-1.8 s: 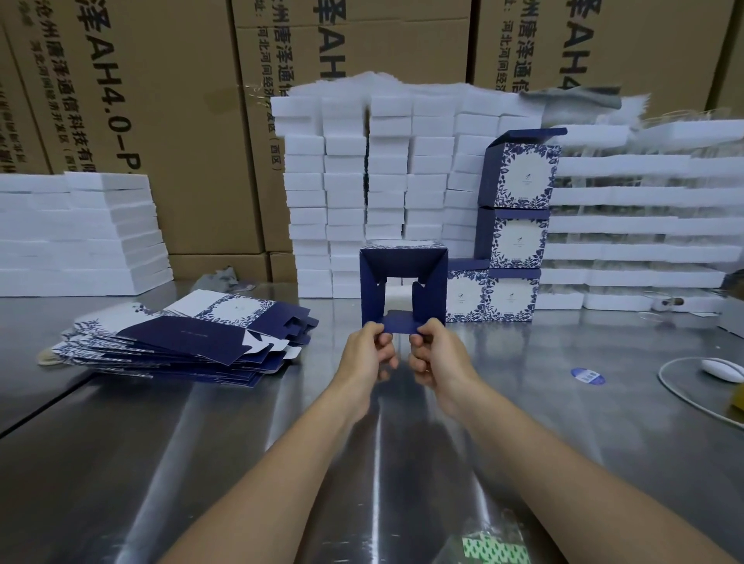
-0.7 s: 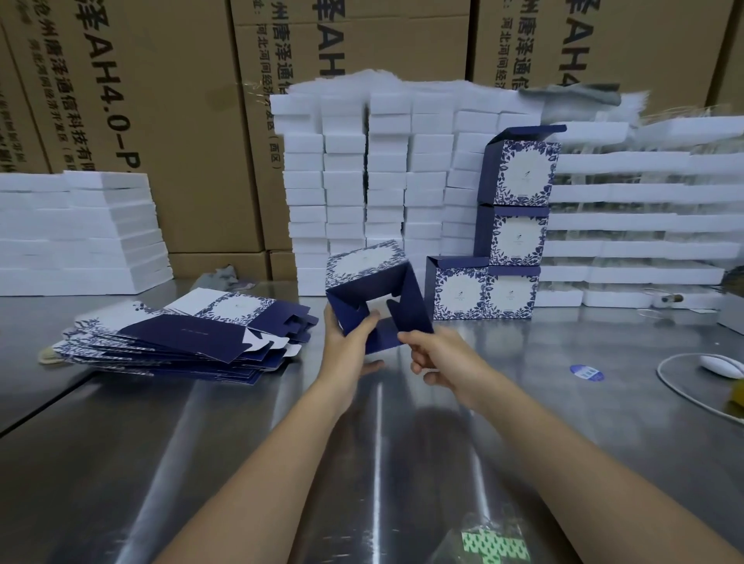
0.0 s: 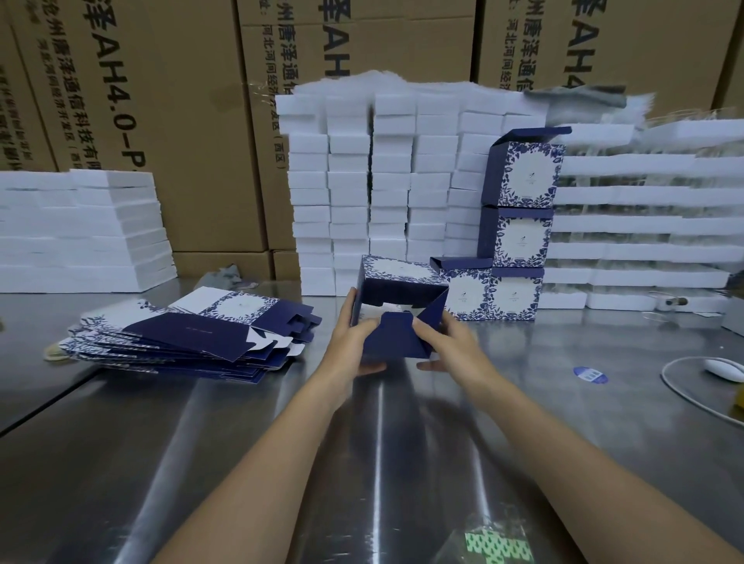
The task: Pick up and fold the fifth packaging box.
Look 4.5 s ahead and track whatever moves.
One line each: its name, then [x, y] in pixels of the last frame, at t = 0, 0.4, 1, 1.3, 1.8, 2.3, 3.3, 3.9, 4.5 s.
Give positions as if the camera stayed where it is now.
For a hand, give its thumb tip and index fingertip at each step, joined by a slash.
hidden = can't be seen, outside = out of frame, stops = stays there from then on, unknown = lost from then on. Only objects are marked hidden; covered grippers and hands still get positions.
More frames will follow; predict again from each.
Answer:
navy and white floral packaging box: [399, 306] [387, 313] [396, 307] [394, 309] [395, 314] [394, 312] [442, 330] [450, 311] [404, 305]
left hand: [377, 317]/[358, 287] [373, 301]/[359, 303] [389, 315]/[369, 296] [387, 316]/[366, 295] [324, 281]/[358, 289] [362, 291]/[364, 292] [392, 300]/[377, 325] [383, 278]/[401, 271] [381, 316]/[367, 306]
right hand: [413, 319]/[413, 312] [393, 345]/[408, 313] [408, 322]/[421, 301] [406, 327]/[423, 304] [428, 324]/[421, 309] [423, 296]/[424, 306] [426, 348]/[427, 349] [420, 285]/[409, 287] [403, 317]/[401, 298]

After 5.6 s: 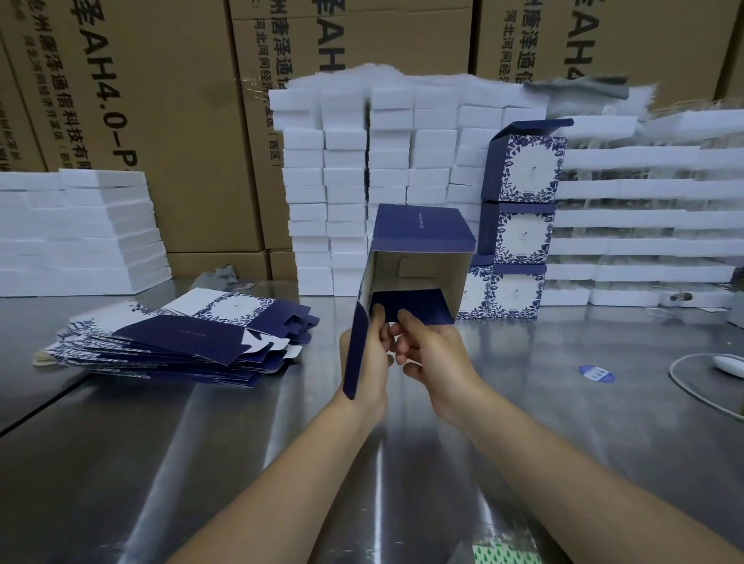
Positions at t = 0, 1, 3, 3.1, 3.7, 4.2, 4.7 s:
navy and white floral packaging box: [416, 265] [396, 260] [433, 269] [445, 268] [422, 257] [417, 258] [408, 258]
left hand: [383, 309]/[395, 337] [359, 305]/[364, 330] [396, 295]/[361, 305] [401, 296]/[366, 312] [400, 315]/[403, 336] [393, 308]/[385, 338] [389, 302]/[382, 334]
right hand: [397, 314]/[390, 337] [413, 305]/[413, 336] [455, 300]/[448, 326] [462, 289]/[453, 313] [404, 313]/[406, 338] [431, 304]/[419, 335] [443, 302]/[430, 325]

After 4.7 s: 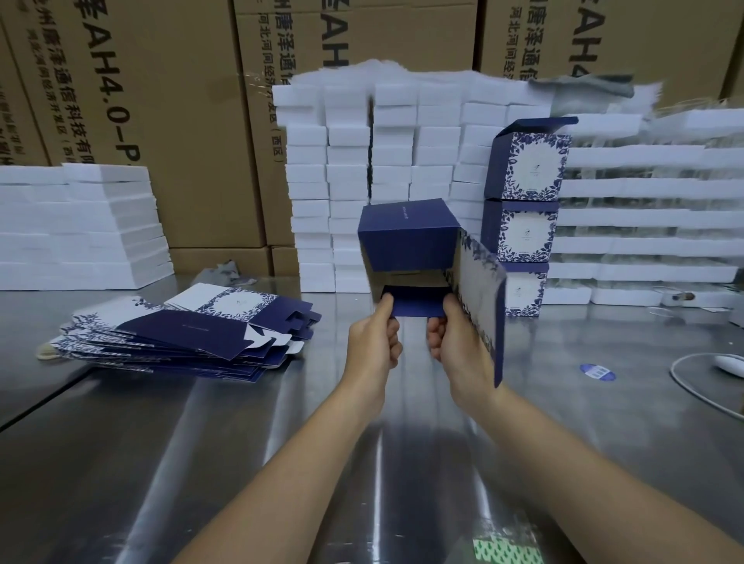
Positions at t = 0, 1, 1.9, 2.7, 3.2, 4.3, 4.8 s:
navy and white floral packaging box: [412, 255] [413, 317] [402, 339] [396, 336] [397, 296] [400, 326] [401, 327]
left hand: [392, 298]/[385, 330] [362, 274]/[381, 292] [406, 314]/[406, 313] [367, 311]/[366, 302] [365, 322]/[366, 273] [395, 325]/[397, 324] [389, 325]/[379, 292]
right hand: [446, 299]/[432, 322] [445, 281]/[436, 296] [414, 315]/[410, 314] [429, 313]/[426, 311] [434, 321]/[438, 273] [416, 327]/[416, 327] [425, 328]/[427, 304]

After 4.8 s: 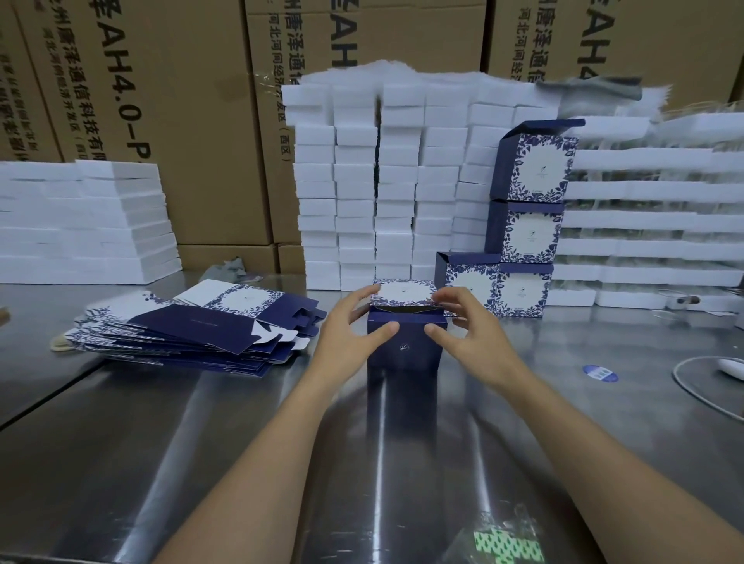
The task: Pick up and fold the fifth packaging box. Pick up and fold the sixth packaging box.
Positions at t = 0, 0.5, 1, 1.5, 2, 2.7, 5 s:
navy and white floral packaging box: [406, 326] [403, 327] [399, 323] [413, 327] [464, 213] [467, 229] [485, 228]
navy and white floral packaging box: [226, 314] [226, 314] [226, 314] [226, 314] [226, 314] [216, 314] [427, 310]
left hand: [394, 323]/[384, 291] [387, 318]/[383, 296] [371, 307]/[390, 261] [398, 313]/[407, 291] [335, 299]/[338, 289] [258, 325]/[252, 331] [406, 292]/[368, 258]
right hand: [429, 327]/[431, 303] [428, 325]/[427, 305] [399, 363]/[385, 302] [407, 341]/[436, 295] [448, 212]/[489, 185] [459, 258]/[483, 217] [481, 259]/[433, 273]

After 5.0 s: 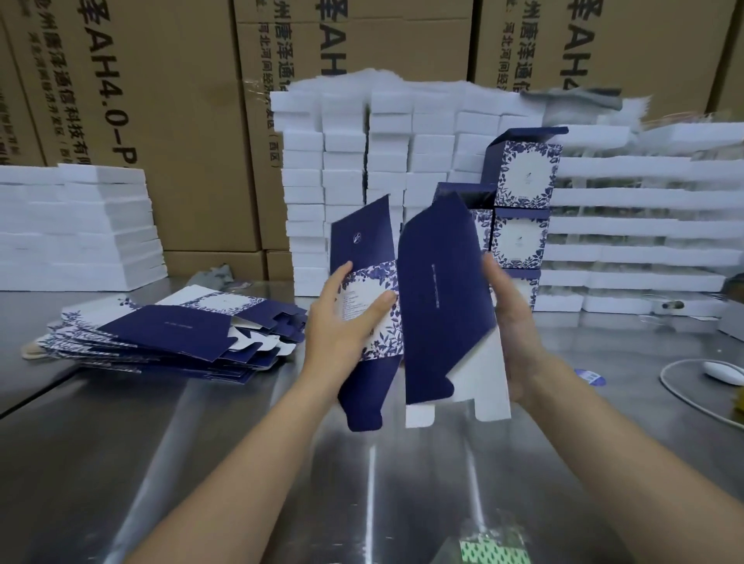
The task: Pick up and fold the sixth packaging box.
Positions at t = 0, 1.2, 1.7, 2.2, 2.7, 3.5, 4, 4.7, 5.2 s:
navy and white floral packaging box: [413, 312] [412, 273] [403, 293] [399, 315] [413, 319] [403, 333] [401, 307] [414, 307] [410, 328]
left hand: [391, 294]/[354, 260] [339, 280]/[359, 295] [331, 276]/[348, 292] [326, 276]/[346, 297] [340, 286]/[362, 307] [326, 284]/[351, 305] [306, 270]/[335, 285] [405, 331]/[384, 274] [394, 335]/[377, 290]
right hand: [466, 259]/[418, 274] [474, 286]/[456, 297] [474, 286]/[453, 300] [460, 293]/[442, 311] [477, 281]/[454, 302] [466, 293]/[444, 312] [466, 296]/[443, 305] [439, 314]/[443, 283] [435, 334]/[454, 291]

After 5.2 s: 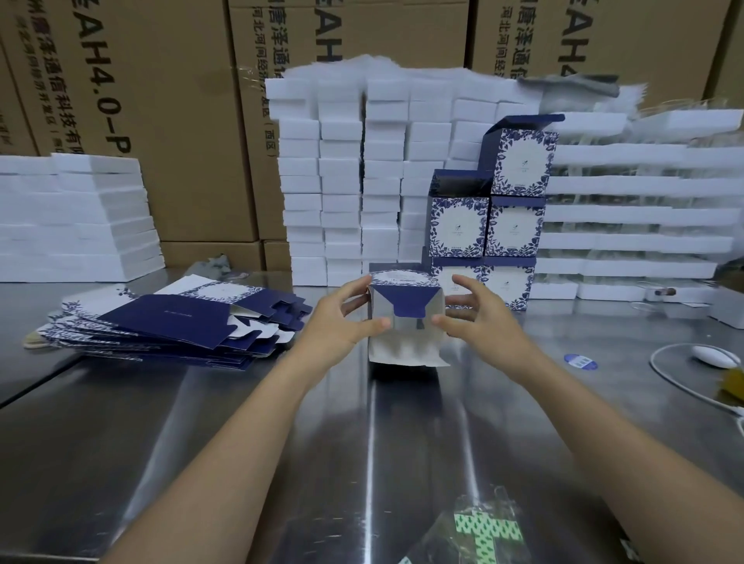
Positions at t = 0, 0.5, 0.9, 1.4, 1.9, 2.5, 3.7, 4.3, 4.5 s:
navy and white floral packaging box: [407, 314] [404, 297] [401, 302] [410, 297] [390, 288] [405, 279] [433, 248] [411, 250] [416, 254]
left hand: [391, 321]/[374, 277] [333, 272]/[345, 273] [328, 277]/[353, 270] [352, 322]/[367, 267] [352, 310]/[351, 254] [382, 297]/[359, 245] [395, 306]/[397, 333] [403, 315]/[393, 341] [404, 311]/[393, 338]
right hand: [432, 321]/[450, 279] [472, 271]/[465, 270] [470, 274]/[475, 258] [479, 273]/[465, 275] [415, 332]/[416, 325] [421, 295]/[408, 338] [415, 312]/[415, 328] [420, 317]/[430, 330] [421, 313]/[432, 328]

